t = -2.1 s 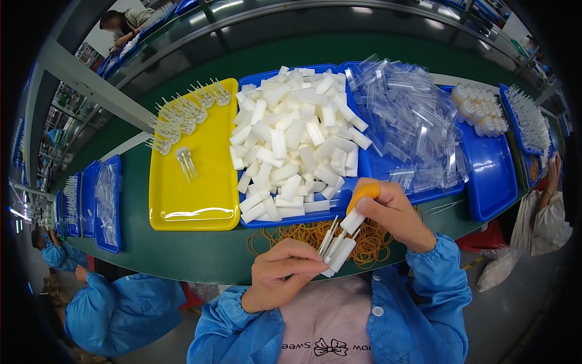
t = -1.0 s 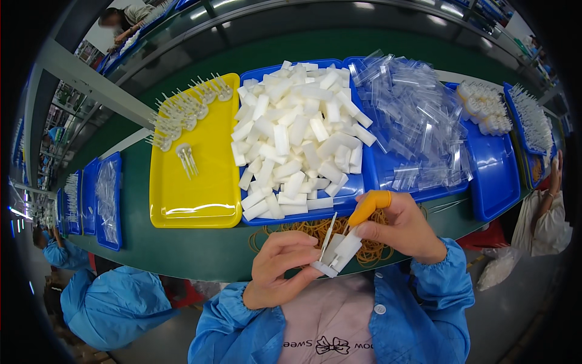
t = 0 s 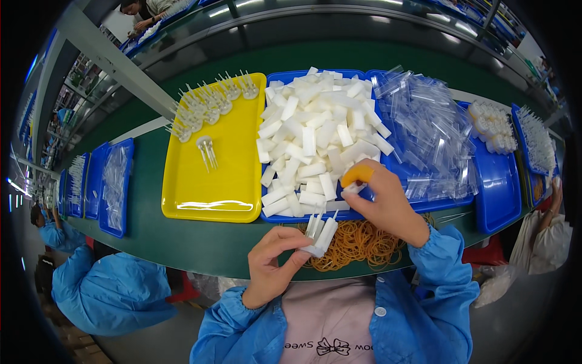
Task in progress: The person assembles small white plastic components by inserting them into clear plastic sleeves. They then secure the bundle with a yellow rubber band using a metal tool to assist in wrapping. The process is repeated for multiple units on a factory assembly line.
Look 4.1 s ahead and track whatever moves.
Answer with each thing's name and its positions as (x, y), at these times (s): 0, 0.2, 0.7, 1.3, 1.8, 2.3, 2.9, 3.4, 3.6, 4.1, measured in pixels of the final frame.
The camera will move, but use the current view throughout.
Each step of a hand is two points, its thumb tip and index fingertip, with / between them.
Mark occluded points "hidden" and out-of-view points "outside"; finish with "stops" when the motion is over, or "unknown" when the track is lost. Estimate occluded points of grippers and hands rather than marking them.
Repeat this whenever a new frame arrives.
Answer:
white pronged plastic holder: (317, 240) (331, 246) (334, 247) (340, 257) (338, 261) (325, 231) (338, 244) (345, 256) stops
white foam piece: (326, 234) (340, 243) (343, 243) hidden hidden hidden hidden hidden hidden hidden
white foam piece: (354, 187) (355, 187) (347, 208) (348, 243) (345, 258) hidden hidden hidden hidden hidden
white foam piece: hidden hidden hidden (357, 186) (357, 186) (356, 187) (359, 199) (367, 224) (364, 244) (357, 260)
left hand: (308, 254)/(309, 241) (319, 264)/(322, 253) (323, 264)/(327, 254) (334, 282)/(330, 262) (332, 282)/(323, 270) (313, 243)/(312, 232) (326, 259)/(328, 249) (330, 277)/(346, 273) (332, 279)/(346, 278) (334, 274)/(327, 242)
right hand: (348, 196)/(346, 181) (356, 181)/(349, 162) (351, 201)/(338, 190) (350, 229)/(346, 223) (352, 250)/(349, 242) (354, 203)/(355, 187) (366, 201)/(363, 186) (375, 218)/(366, 211) (375, 237)/(370, 229) (367, 257)/(364, 245)

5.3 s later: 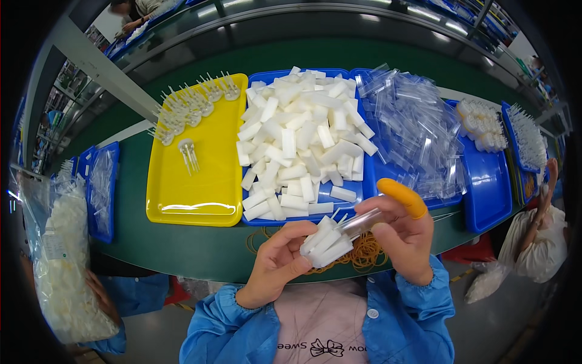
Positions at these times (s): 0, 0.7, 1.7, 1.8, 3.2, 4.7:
white pronged plastic holder: (325, 246) (326, 245) (335, 250) (336, 250) (334, 246) (318, 231)
clear plastic sleeve: (360, 223) (361, 219) (368, 229) (369, 228) (371, 228) (325, 241)
left hand: (311, 263)/(314, 227) (312, 262)/(320, 231) (323, 267)/(335, 241) (324, 267)/(336, 242) (330, 266)/(321, 221) (308, 256)/(298, 226)
right hand: (376, 230)/(380, 185) (377, 219)/(377, 179) (380, 234)/(381, 203) (380, 235)/(381, 203) (388, 233)/(388, 203) (389, 212)/(386, 192)

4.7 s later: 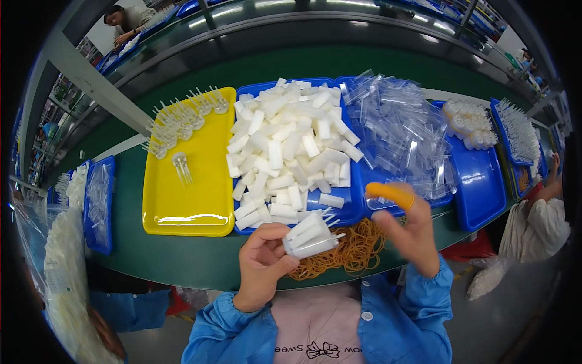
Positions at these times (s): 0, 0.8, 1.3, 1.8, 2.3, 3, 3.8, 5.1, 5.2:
white pronged plastic holder: (308, 238) (318, 241) (324, 243) (329, 246) (323, 236) (320, 242) (311, 237) (331, 243) (332, 243)
clear plastic sleeve: (380, 200) (385, 198) (364, 225) (363, 227) (352, 233) (328, 249) (318, 246) hidden hidden
clear plastic sleeve: hidden hidden hidden hidden hidden (390, 189) (395, 192) (370, 222) (366, 225)
left hand: (299, 261)/(288, 233) (308, 260)/(292, 218) (319, 268)/(305, 228) (323, 271)/(324, 240) (315, 259)/(308, 229) (310, 261)/(303, 233) (297, 257)/(289, 228) (324, 269)/(320, 238) (324, 269)/(320, 238)
right hand: (377, 217)/(372, 197) (391, 199)/(393, 180) (371, 226)/(380, 198) (369, 231)/(378, 208) (368, 231)/(372, 216) (346, 250)/(348, 233) (386, 196)/(386, 174) (376, 224)/(384, 201) (370, 229)/(377, 206)

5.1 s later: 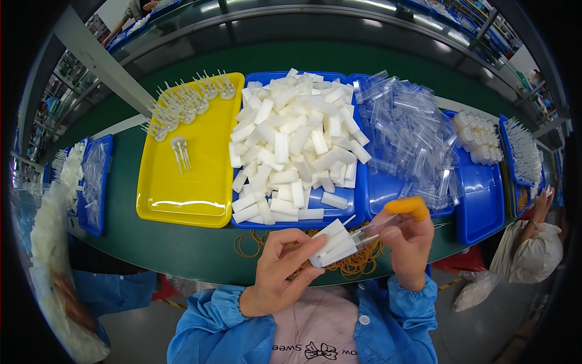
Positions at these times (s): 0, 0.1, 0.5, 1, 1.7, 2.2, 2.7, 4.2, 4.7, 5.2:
white pronged plastic holder: (331, 246) (331, 246) (336, 250) (327, 237) (321, 234) (314, 234) (326, 247) (327, 244) (321, 237) (326, 245)
clear plastic sleeve: (375, 228) (371, 232) (371, 234) (360, 234) (326, 244) hidden hidden hidden hidden hidden
clear plastic sleeve: hidden hidden hidden hidden hidden (393, 186) (380, 224) (363, 235) (347, 241) (332, 253)
left hand: (321, 271)/(320, 240) (321, 271)/(320, 240) (325, 271)/(336, 245) (315, 262)/(311, 228) (306, 254)/(304, 225) (298, 253)/(296, 225) (309, 266)/(307, 236) (310, 265)/(322, 237) (307, 255)/(305, 225) (311, 263)/(306, 232)
right hand: (379, 230)/(389, 207) (373, 235)/(381, 211) (367, 241)/(373, 218) (372, 233)/(376, 219) (375, 212)/(375, 192) (391, 196)/(395, 173) (379, 235)/(392, 199) (372, 245)/(367, 220) (367, 241)/(374, 225) (356, 255)/(354, 245)

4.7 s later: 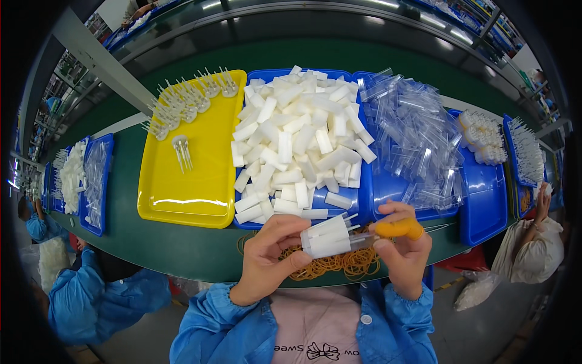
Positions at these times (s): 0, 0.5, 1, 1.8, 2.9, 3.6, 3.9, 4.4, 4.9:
white pronged plastic holder: (326, 238) (330, 247) (317, 236) (329, 247) (343, 264) (346, 278) (341, 284) (301, 270) (285, 262)
clear plastic sleeve: (351, 243) (337, 255) (323, 246) hidden hidden hidden hidden hidden hidden
clear plastic sleeve: hidden hidden hidden (403, 228) (383, 264) (353, 278) hidden hidden hidden
left hand: (311, 257)/(309, 226) (314, 265)/(310, 233) (296, 252)/(296, 224) (313, 271)/(307, 239) (328, 290)/(349, 266) (342, 280)/(362, 256) (334, 289)/(357, 265) (288, 275)/(337, 247) (310, 286)/(310, 246)
right hand: (372, 243)/(379, 227) (360, 257)/(359, 247) (379, 175)/(380, 161) (404, 231)/(406, 210) (374, 276)/(400, 245) (344, 307)/(355, 243) (330, 312)/(337, 261) (403, 272)/(424, 232) (417, 234)/(418, 234)

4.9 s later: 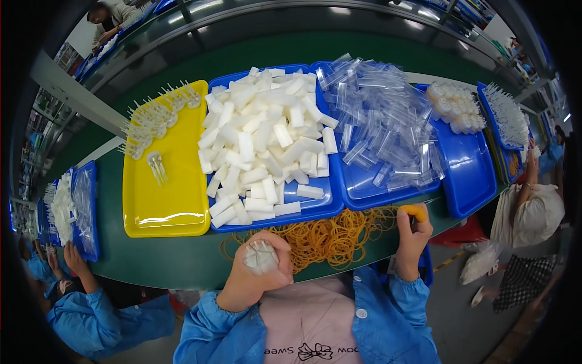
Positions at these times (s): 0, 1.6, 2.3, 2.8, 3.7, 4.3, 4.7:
white pronged plastic holder: (261, 258) (288, 288) (311, 267) (315, 259) (273, 226) (265, 228) (261, 234)
yellow rubber band: (397, 213) (312, 278) (320, 268) (325, 261) (272, 223) (264, 225) (261, 230)
left hand: (289, 279)/(284, 239) (311, 292)/(299, 256) (300, 257)/(311, 220) (305, 254)/(312, 214) (279, 230)/(288, 202) (266, 225)/(278, 201) (237, 219)/(273, 214)
right hand: (399, 214)/(400, 214) (353, 290)/(331, 267) (329, 281)/(310, 244) (319, 277)/(310, 238) (425, 210)/(428, 196) (425, 240)/(428, 228) unknown

